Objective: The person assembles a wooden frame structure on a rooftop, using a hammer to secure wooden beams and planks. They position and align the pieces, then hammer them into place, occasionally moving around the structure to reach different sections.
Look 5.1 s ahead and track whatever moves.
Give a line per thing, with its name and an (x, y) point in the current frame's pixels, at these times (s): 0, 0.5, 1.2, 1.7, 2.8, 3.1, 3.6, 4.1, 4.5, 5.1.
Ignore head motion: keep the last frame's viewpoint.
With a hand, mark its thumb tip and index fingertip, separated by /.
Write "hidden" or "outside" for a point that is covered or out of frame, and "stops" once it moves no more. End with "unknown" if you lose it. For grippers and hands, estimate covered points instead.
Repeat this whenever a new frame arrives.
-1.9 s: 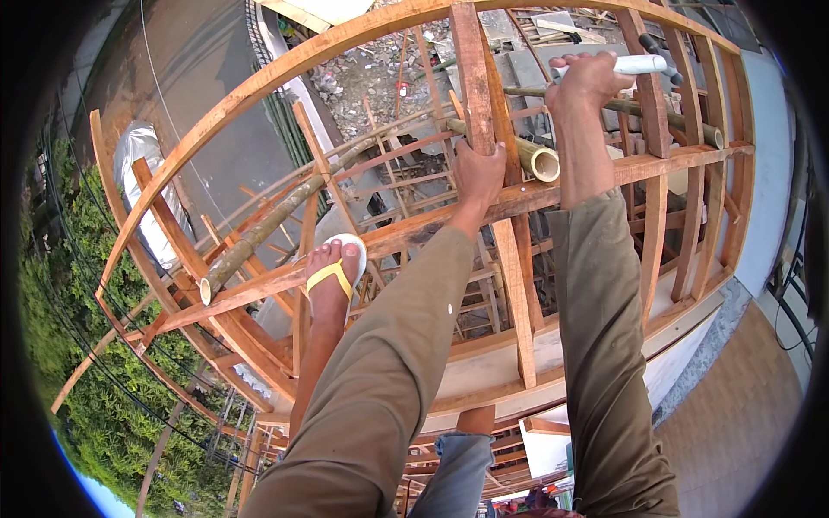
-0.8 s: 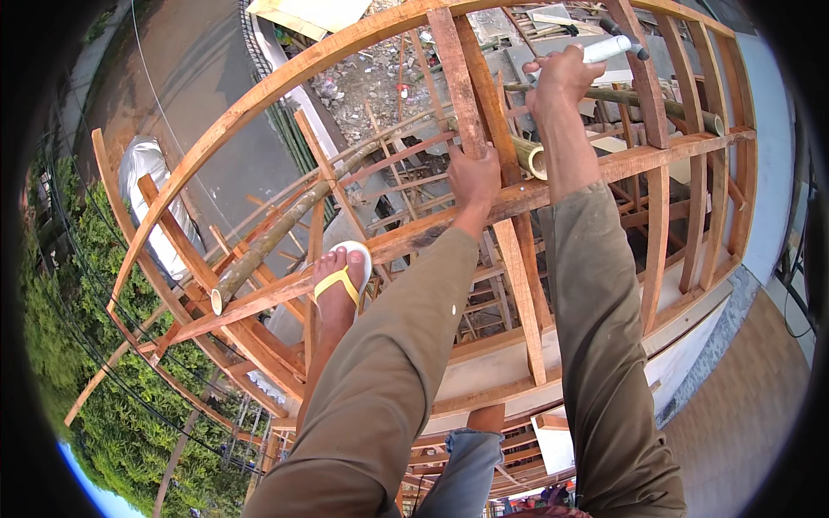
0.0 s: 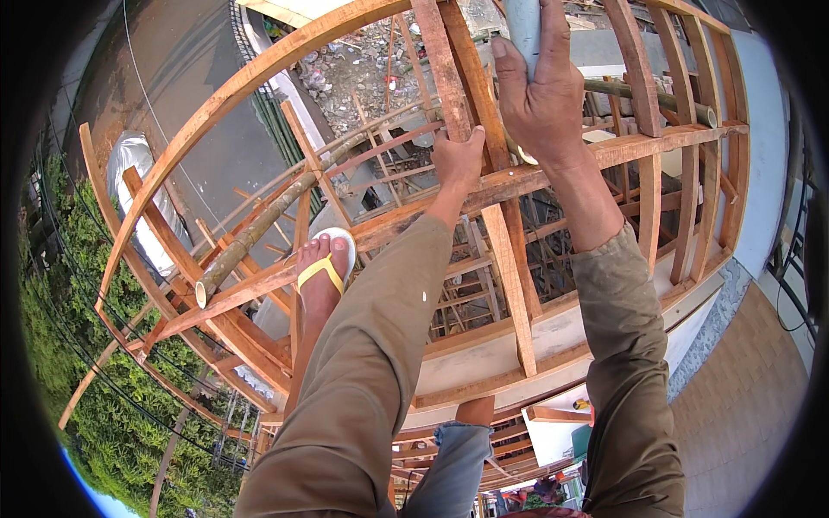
white-handled hammer: (522, 16) (443, 21) (443, 9) (487, 39) (388, 237) (411, 217) (349, 262) (454, 200) (443, 202) (460, 201)
short reddish wooden beam: (444, 74) (447, 75) (447, 72) (445, 70) (452, 102) stops
left hand: (482, 130)/(465, 136) (478, 130)/(457, 136) (479, 131)/(456, 139) (478, 131)/(459, 135) (343, 110)/(353, 118) (290, 113)/(297, 113) (233, 181)/(236, 174) (223, 178)/(224, 169) (200, 174)/(201, 162) (211, 169)/(213, 154)
right hand: (506, 52)/outside (463, 61)/(473, 14) (457, 54)/(471, 19) (477, 44)/(479, 44) (458, 262)/(412, 223) (463, 249)/(421, 210) (439, 258)/(387, 233) (490, 232)/(457, 195) (474, 233)/(443, 194) (478, 237)/(445, 200)

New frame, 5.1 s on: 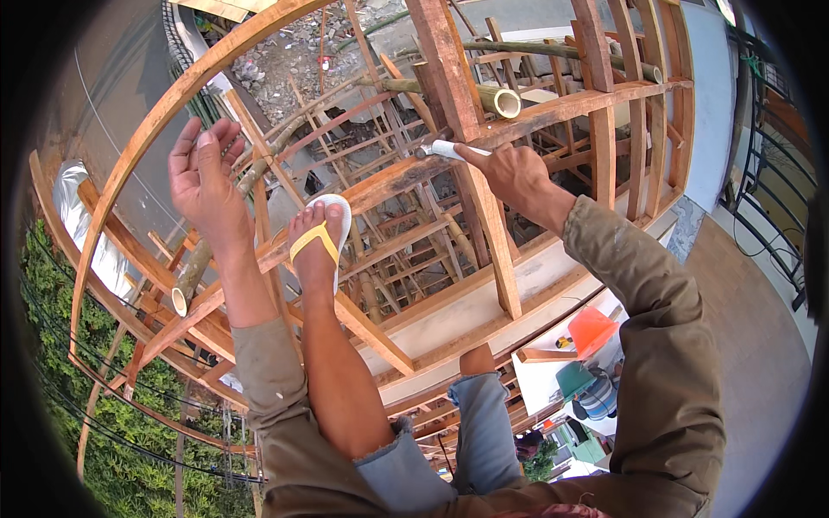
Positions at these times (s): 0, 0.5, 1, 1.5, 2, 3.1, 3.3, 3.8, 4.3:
white-handled hammer: (453, 152) (546, 171) (482, 179) (495, 187) (487, 165) (504, 3) (467, 12) (511, 7) (476, 9)
short reddish wooden beam: (444, 62) (450, 68) (440, 74) (442, 74) (433, 50) (425, 42) stops
left hand: (211, 135)/(208, 122) (430, 50)/(399, 56) (446, 56)/(430, 62) (453, 58)/(431, 66) (454, 54)/(426, 60) (461, 104)/(441, 111) (461, 102)/(438, 106) (462, 105)/(431, 107) (462, 106)/(435, 114)
right hand: (474, 183)/(440, 153) (525, 201)/(521, 194) (485, 209)/(489, 199) (488, 205)/(493, 199) (486, 193)/(488, 187) (493, 7)/(486, 11) (469, 20)/(462, 22) (495, 10)/(495, 7) (468, 16)/(474, 8)

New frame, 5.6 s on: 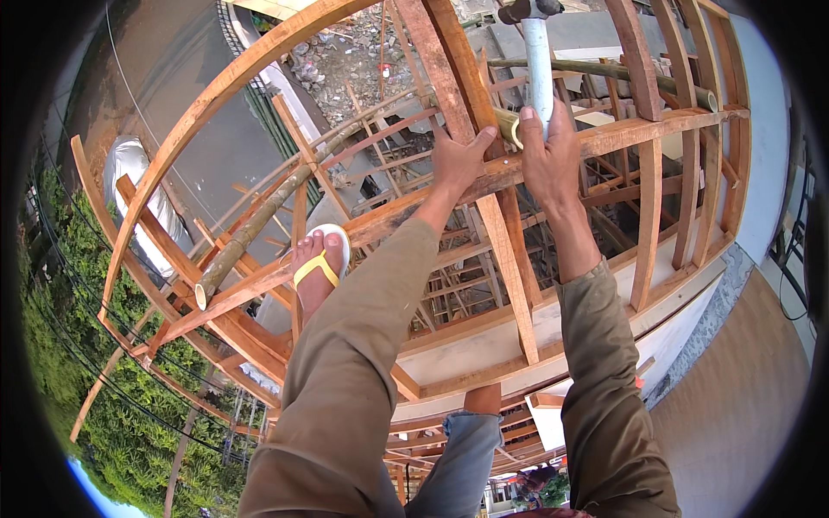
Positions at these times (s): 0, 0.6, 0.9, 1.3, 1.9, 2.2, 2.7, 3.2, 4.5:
white-handled hammer: (539, 67) (496, 218) (494, 235) (485, 227) (481, 293) (525, 365) (589, 423) outside outside
short reddish wooden beam: (438, 70) (444, 90) (447, 91) (447, 96) (442, 80) stops
left hand: (485, 125)/(456, 126) (459, 88)/(441, 91) (455, 85)/(433, 89) (455, 84)/(443, 87) (432, 82)/(401, 83) (308, 274)/(278, 250) (419, 516)/(408, 481) outside outside
right hand: (519, 104)/(531, 84) (505, 249)/(510, 231) (505, 253)/(512, 239) (490, 260)/(497, 249) (483, 326)/(483, 321) (512, 384)/(510, 385) (574, 430)/(576, 436) outside (604, 383)/(603, 378)

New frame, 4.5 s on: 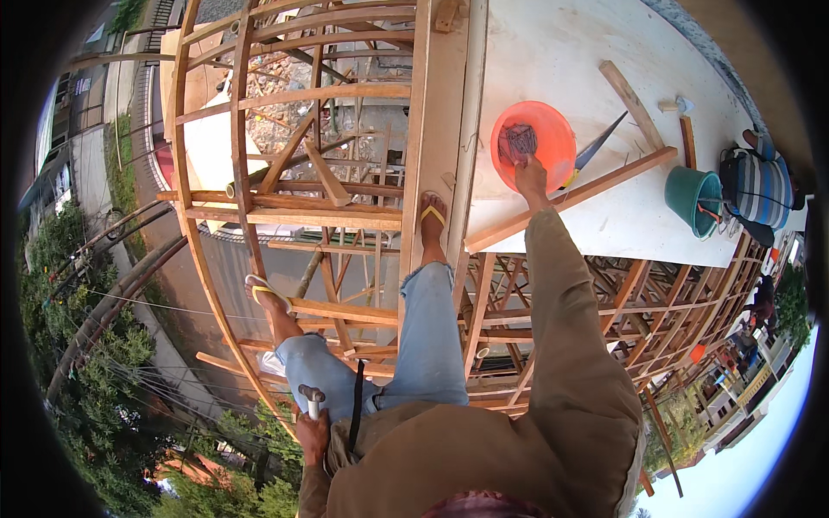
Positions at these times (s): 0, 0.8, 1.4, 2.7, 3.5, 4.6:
white-handled hammer: (313, 407) (341, 405) (268, 404) (328, 391) (345, 383) (339, 364)
bunch of nails: hidden hidden (397, 261) (442, 209) hidden (443, 157)
left hand: (324, 412)/(318, 420) (350, 407)/(345, 416) (280, 405)/(292, 394) (338, 401)/(344, 397) (351, 380)/(351, 384) (345, 370)/(346, 369)
right hand: (517, 162)/(520, 158) (525, 127)/(525, 123) (397, 275)/(391, 255) (443, 220)/(444, 220) (449, 178)/(451, 175) (428, 156)/(434, 161)

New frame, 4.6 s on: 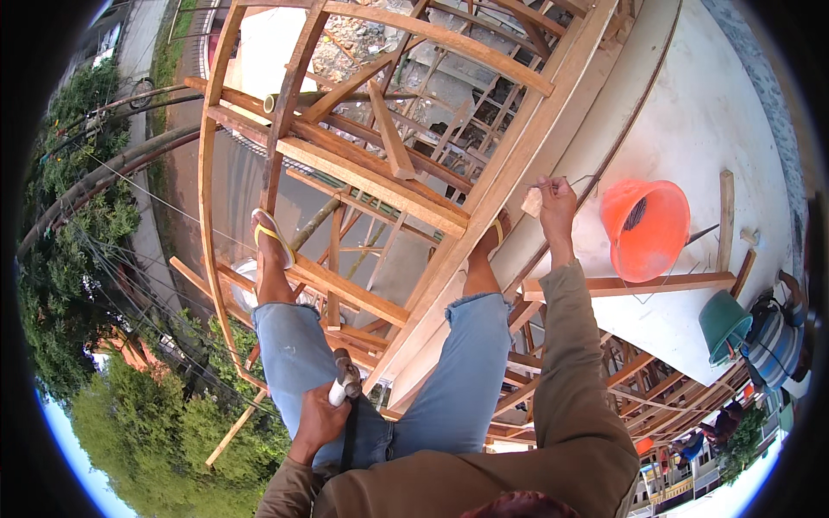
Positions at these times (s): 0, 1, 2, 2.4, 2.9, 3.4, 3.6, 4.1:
white-handled hammer: (339, 388) (444, 489) (390, 445) (352, 441) (354, 482) (521, 498) (550, 443) (697, 219)
bunch of nails: (554, 185) (489, 457) hidden hidden hidden hidden hidden hidden
left hand: (346, 400)/(347, 397) (471, 491)/(482, 475) (403, 455)/(407, 439) (367, 451)/(358, 412) (358, 510)/(354, 480) (352, 407)/(363, 395) (355, 397)/(361, 390) (401, 396)/(405, 387)
right hand: (540, 176)/(540, 183) (483, 469)/(479, 446) (625, 233)/(615, 227) (430, 468)/(429, 433) (401, 503)/(412, 490) (497, 498)/(515, 492) (536, 456)/(552, 454) (690, 257)/(695, 260)

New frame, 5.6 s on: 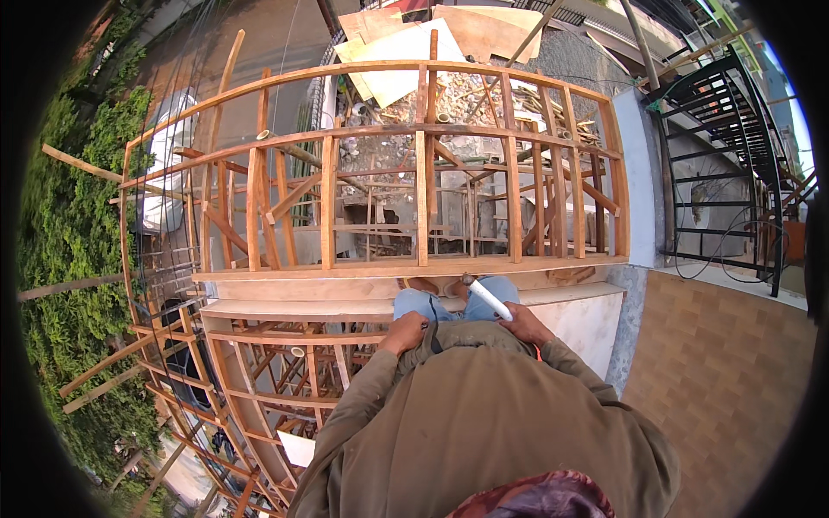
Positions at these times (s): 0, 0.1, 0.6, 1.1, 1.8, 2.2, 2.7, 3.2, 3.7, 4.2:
white-handled hammer: (490, 300) (481, 304) (461, 287) (444, 276) (446, 184) (474, 66) (450, 78) (436, 76) stops
left hand: (429, 330)/(425, 325) (422, 331)/(419, 325) (404, 331)/(404, 327) (396, 330)/(397, 325) (403, 291)/(400, 292) (397, 183)/(392, 189) (426, 106)/(407, 112) (427, 113)/(419, 119) stops
right hand: (496, 324)/(498, 315) (492, 326)/(497, 316) (468, 315)/(481, 304) (456, 307)/(470, 295) (459, 208)/(471, 204) (467, 70)/(471, 73) (445, 80)/(445, 81) (434, 79)/(435, 81) stops

